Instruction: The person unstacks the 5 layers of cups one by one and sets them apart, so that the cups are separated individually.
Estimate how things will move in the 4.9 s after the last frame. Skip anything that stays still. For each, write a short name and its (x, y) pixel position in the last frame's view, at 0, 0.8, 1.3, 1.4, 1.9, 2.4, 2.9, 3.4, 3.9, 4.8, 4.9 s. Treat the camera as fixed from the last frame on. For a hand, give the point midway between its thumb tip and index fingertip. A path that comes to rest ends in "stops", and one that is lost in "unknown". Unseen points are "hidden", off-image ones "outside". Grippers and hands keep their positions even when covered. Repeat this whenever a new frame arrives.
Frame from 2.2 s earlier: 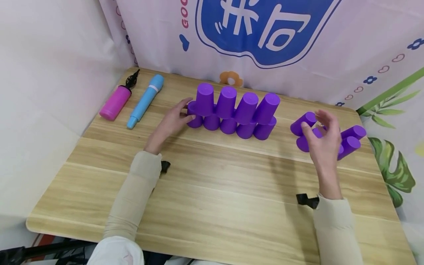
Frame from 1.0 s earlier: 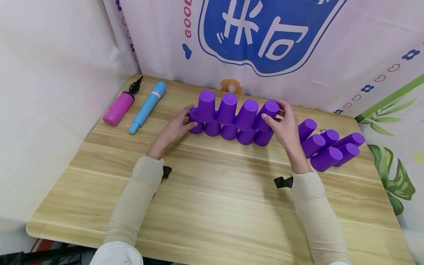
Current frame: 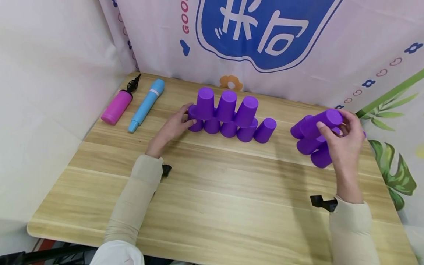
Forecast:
purple plastic cup: (322, 124) (369, 143) (369, 159) (367, 160) (348, 165) (345, 165) stops
purple plastic cup: (246, 111) (246, 111) (246, 111) (246, 111) (246, 111) (246, 111) (246, 111) (246, 111) (246, 111) (262, 111) (273, 112)
right hand: (322, 116) (373, 136) (372, 152) (371, 154) (349, 157) (344, 158) (358, 154) (310, 119) (252, 104) (259, 106) (269, 107)

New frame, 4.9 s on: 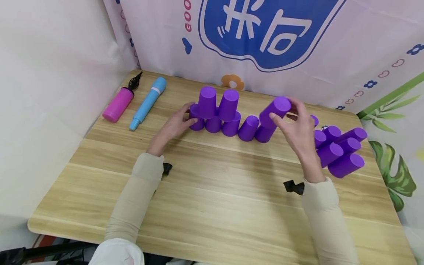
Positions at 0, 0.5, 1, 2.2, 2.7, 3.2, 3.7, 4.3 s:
purple plastic cup: (275, 112) (339, 128) (388, 138) (372, 155) (368, 155) (366, 156) (372, 159) (372, 159)
right hand: (271, 106) (339, 122) (391, 133) (370, 151) (364, 153) (364, 156) (400, 129) (263, 98)

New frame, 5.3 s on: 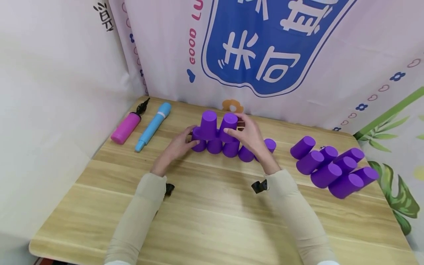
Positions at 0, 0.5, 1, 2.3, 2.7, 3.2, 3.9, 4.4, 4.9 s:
purple plastic cup: (229, 127) (263, 127) (303, 143) (301, 170) (300, 170) (299, 170) (292, 168) stops
right hand: (223, 122) (259, 123) (301, 139) (302, 165) (300, 166) (300, 166) (258, 133) (209, 117) (202, 119)

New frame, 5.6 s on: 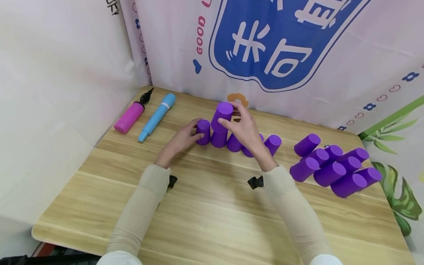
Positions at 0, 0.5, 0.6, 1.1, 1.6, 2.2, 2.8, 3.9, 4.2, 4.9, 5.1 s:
purple plastic cup: (221, 118) (265, 123) (274, 125) (316, 152) (326, 170) (338, 176) (317, 178) (322, 176) stops
right hand: (218, 111) (262, 119) (272, 121) (317, 149) (325, 167) (334, 173) (315, 173) (322, 161) (284, 141) (268, 139) (268, 140)

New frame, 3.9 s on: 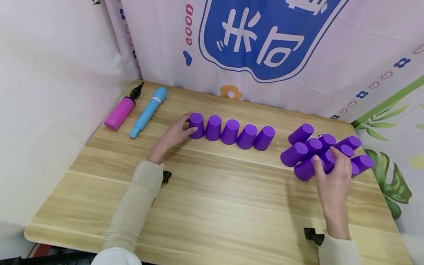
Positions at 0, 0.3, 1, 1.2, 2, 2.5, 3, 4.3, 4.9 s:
purple plastic cup: (264, 138) (264, 138) (264, 138) (264, 138) (298, 132) (345, 150) (352, 168) (328, 179) (330, 180)
right hand: (315, 152) (277, 133) (261, 131) (261, 132) (294, 128) (343, 141) (351, 161) (328, 172) (340, 164)

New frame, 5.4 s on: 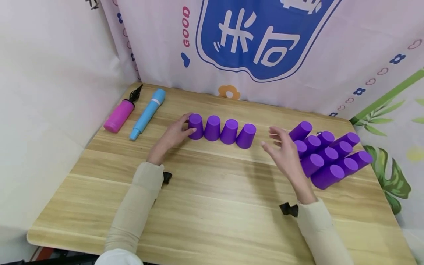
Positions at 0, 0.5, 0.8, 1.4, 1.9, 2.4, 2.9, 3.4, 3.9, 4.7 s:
purple plastic cup: (246, 136) (246, 136) (246, 136) (258, 141) (281, 147) (329, 155) (373, 171) (363, 184) (352, 185) (353, 186)
right hand: (261, 134) (243, 131) (243, 131) (254, 135) (280, 143) (328, 150) (373, 163) (364, 176) (354, 180) (357, 182)

